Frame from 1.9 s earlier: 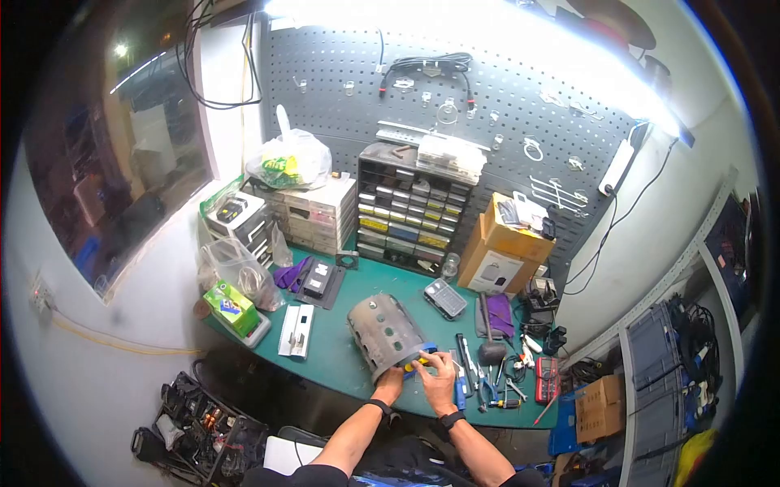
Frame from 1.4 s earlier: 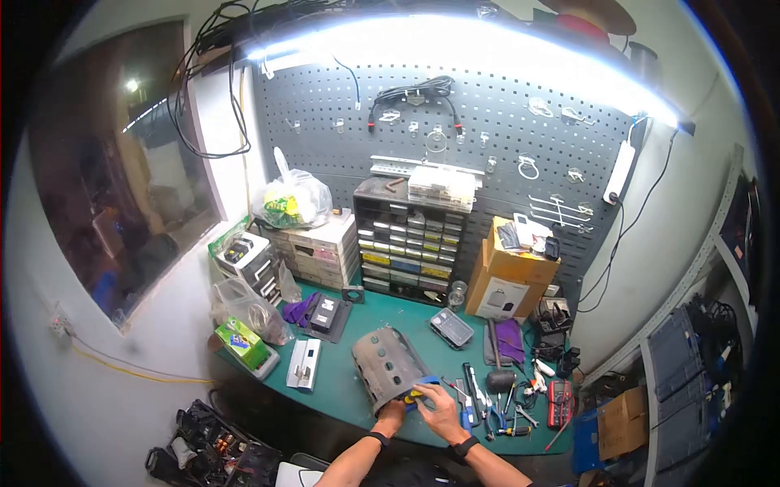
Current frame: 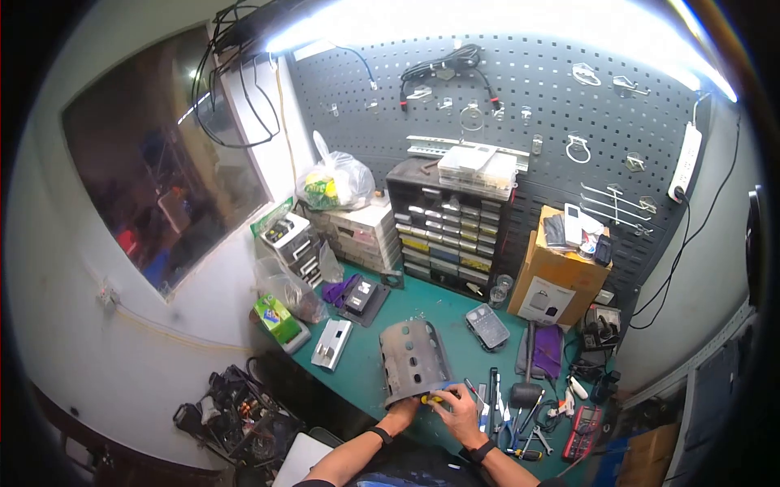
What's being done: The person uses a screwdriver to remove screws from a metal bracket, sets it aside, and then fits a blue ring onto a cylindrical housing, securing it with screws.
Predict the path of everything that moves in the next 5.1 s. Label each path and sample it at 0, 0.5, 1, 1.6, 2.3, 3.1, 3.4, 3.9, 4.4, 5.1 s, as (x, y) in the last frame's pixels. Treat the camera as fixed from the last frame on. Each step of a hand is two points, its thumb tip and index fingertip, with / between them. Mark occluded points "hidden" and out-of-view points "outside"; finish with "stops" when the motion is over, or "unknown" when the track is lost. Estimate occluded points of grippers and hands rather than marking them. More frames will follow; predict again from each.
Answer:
yellow and black screwdriver: (430, 399) (429, 398) (433, 400) (434, 397) (436, 402) (434, 401) (436, 397) (438, 396) (477, 405) (484, 408)
left hand: (412, 408)/(414, 403) (414, 405)/(417, 400) (409, 406)/(412, 402) (415, 405)/(419, 403) (426, 403)/(429, 401) (417, 403)/(418, 401) (420, 403)/(426, 398) (413, 398)/(418, 390) (419, 392)/(420, 381) (424, 394)/(426, 380)
right hand: (434, 408)/(435, 393) (434, 406)/(435, 390) (431, 408)/(432, 392) (433, 407)/(433, 393) (434, 409)/(436, 393) (433, 409)/(433, 395) (437, 410)/(436, 395) (450, 413)/(446, 399) (487, 417)/(490, 403) (494, 420)/(496, 409)

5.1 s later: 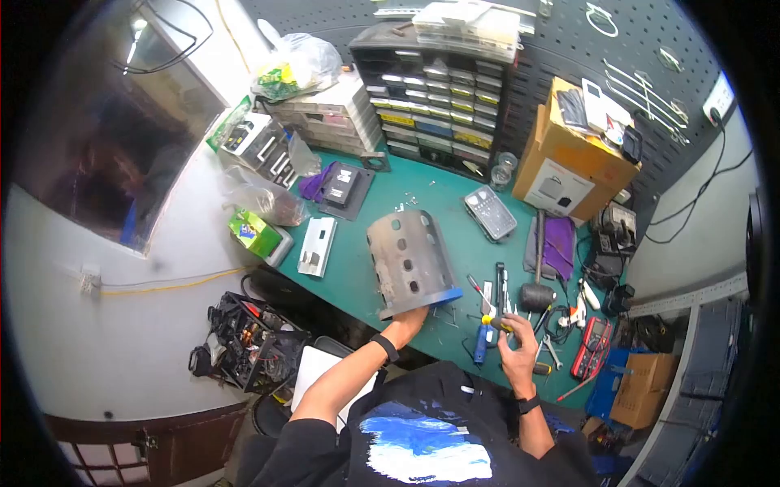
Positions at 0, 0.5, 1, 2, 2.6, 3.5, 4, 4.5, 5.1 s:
perforated gray cylindrical housing with blue ring: (412, 262) (412, 261) (413, 263) (435, 258) (442, 245) (403, 255) (415, 256) (420, 251) (424, 247)
yellow and black screwdriver: (491, 321) (492, 324) (514, 321) (522, 307) (498, 290) (465, 266) (490, 288) (451, 291) (455, 287)
left hand: (423, 297)/(424, 280) (422, 295)/(424, 277) (457, 323)/(460, 309) (403, 306)/(397, 294) (420, 280)/(410, 260) (397, 302)/(394, 296) (405, 309)/(400, 301) (411, 304)/(407, 299) (416, 300)/(413, 292)
right hand: (503, 336)/(505, 323) (501, 336)/(504, 323) (525, 333)/(531, 319) (545, 279)/(537, 267) (473, 278)/(476, 260) (453, 271)/(461, 259) (505, 281)/(511, 275) (455, 291)/(463, 278) (460, 282)/(469, 270)

